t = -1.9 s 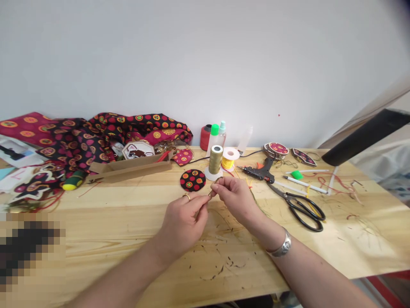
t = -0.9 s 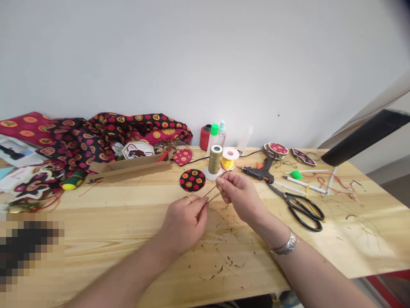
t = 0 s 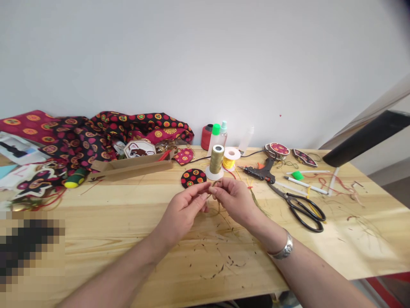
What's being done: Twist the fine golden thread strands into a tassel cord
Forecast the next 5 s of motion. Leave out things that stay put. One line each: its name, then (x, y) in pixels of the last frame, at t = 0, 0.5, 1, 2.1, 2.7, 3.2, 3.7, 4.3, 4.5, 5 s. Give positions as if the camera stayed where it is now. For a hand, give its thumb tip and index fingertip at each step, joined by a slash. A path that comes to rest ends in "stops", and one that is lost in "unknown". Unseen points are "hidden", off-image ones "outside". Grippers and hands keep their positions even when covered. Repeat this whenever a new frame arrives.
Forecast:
golden thread cord: (213, 189) (210, 192) (209, 192) (209, 192) (205, 192) (204, 195) (208, 193) (211, 192) (210, 190) (207, 191)
left hand: (208, 194)/(212, 182) (209, 196)/(211, 192) (209, 197)/(210, 196) (207, 194)/(206, 197) (204, 190)/(204, 193) (203, 192)/(201, 196) (206, 195)/(207, 196) (211, 197)/(212, 202) (208, 195)/(208, 197) (206, 193)/(206, 195)
right hand: (211, 188)/(214, 195) (208, 191)/(211, 198) (208, 191)/(210, 196) (212, 189)/(209, 199) (210, 197)/(206, 201) (207, 213)/(205, 217) (211, 189)/(210, 193) (211, 185)/(209, 192) (211, 182)/(205, 191) (206, 198)/(203, 200)

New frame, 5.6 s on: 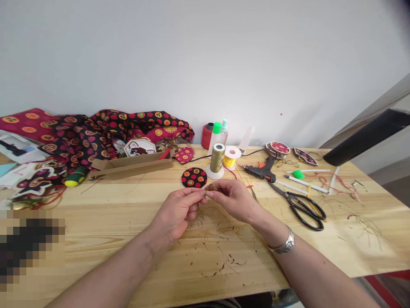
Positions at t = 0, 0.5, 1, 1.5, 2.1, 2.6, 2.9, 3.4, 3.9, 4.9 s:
left hand: (206, 193)/(207, 195) (211, 195)/(211, 198) (208, 194)/(210, 197) (208, 194)/(209, 199) (207, 192)/(206, 193) (215, 201)/(217, 202) (216, 201)/(220, 204) (193, 180)/(199, 178) (210, 191)/(216, 195) (210, 193)/(210, 197)
right hand: (209, 193)/(206, 199) (211, 189)/(214, 195) (210, 190)/(211, 196) (210, 192)/(210, 196) (217, 189)/(215, 193) (215, 185)/(216, 192) (215, 184)/(218, 190) (215, 185)/(220, 190) (210, 190)/(213, 196) (211, 191)/(214, 196)

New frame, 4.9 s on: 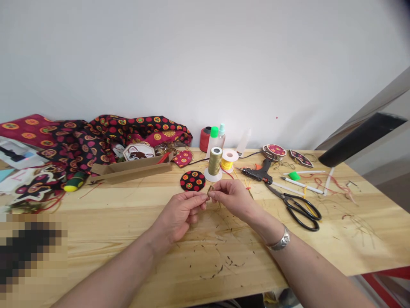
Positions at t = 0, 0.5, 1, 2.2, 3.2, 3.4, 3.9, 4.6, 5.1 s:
golden thread cord: (209, 193) (208, 194) (207, 190) (201, 192) (198, 193) (201, 193) (212, 194) (208, 192) (205, 193)
left hand: (208, 196)/(208, 200) (207, 196)/(207, 200) (203, 192)/(203, 196) (201, 190)/(199, 195) (199, 188)/(197, 195) (203, 191)/(202, 195) (211, 198)/(211, 205) (208, 196)/(209, 202) (205, 193)/(205, 199)
right hand: (209, 193)/(212, 199) (209, 194)/(212, 199) (213, 191)/(206, 194) (208, 209)/(204, 210) (211, 194)/(214, 200) (210, 193)/(207, 189) (213, 185)/(212, 191) (215, 180)/(206, 189) (209, 195)/(207, 200)

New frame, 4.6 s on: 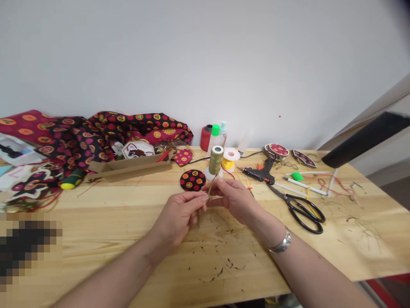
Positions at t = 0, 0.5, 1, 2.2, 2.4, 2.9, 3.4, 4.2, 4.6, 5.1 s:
left hand: (208, 196)/(209, 203) (205, 193)/(205, 199) (206, 194)/(207, 199) (208, 197)/(209, 202) (207, 197)/(209, 201) (206, 195)/(207, 193) (211, 202)/(213, 205) (212, 206)/(216, 207) (211, 206)/(216, 208) (209, 201)/(206, 181)
right hand: (216, 180)/(206, 188) (209, 195)/(208, 200) unknown

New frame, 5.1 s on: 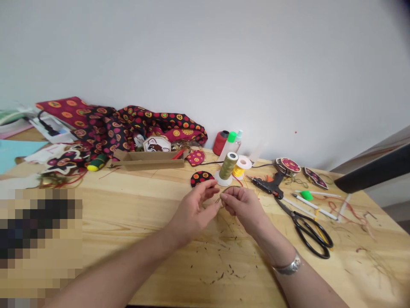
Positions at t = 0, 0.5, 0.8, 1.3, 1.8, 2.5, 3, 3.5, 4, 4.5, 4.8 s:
golden thread cord: (220, 197) (219, 199) (220, 200) (220, 199) (222, 200) (221, 197) (218, 196) (215, 196) (212, 197) (216, 192) (218, 194)
left hand: (220, 203)/(218, 183) (225, 208)/(221, 190) (223, 205)/(225, 203) (221, 202)/(222, 205) (220, 203)/(223, 205) (218, 198)/(218, 203) (216, 197)/(218, 202) (215, 194)/(217, 195) (213, 194)/(212, 198) (217, 196)/(217, 199) (217, 198)/(218, 200)
right hand: (220, 194)/(223, 202) (219, 197)/(221, 204) (219, 198)/(221, 203) (219, 197)/(222, 205) (221, 197)/(225, 203) (223, 197)/(220, 199) (224, 196)/(222, 202) (217, 204)/(212, 209) (213, 214)/(211, 222) (217, 193)/(212, 194) (214, 199)/(212, 205)

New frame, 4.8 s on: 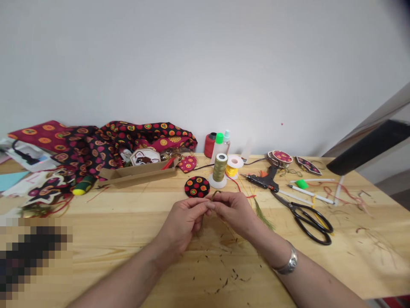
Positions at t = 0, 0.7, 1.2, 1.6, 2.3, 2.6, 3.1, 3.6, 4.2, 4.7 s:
left hand: (211, 204)/(213, 205) (211, 203)/(212, 209) (213, 203)/(214, 209) (210, 200)/(212, 206) (210, 201)/(210, 205) (211, 203)/(213, 206) (211, 202)/(212, 207) (211, 202)/(213, 210) (213, 205)/(213, 211) (216, 215)/(221, 220)
right hand: (208, 204)/(208, 211) (212, 200)/(210, 205) (213, 199)/(216, 206) (212, 201)/(210, 207) (218, 194)/(211, 199) (210, 202)/(208, 204) (211, 200)/(211, 207) (214, 200)/(214, 205) (218, 195)/(218, 201) (216, 194)/(220, 204)

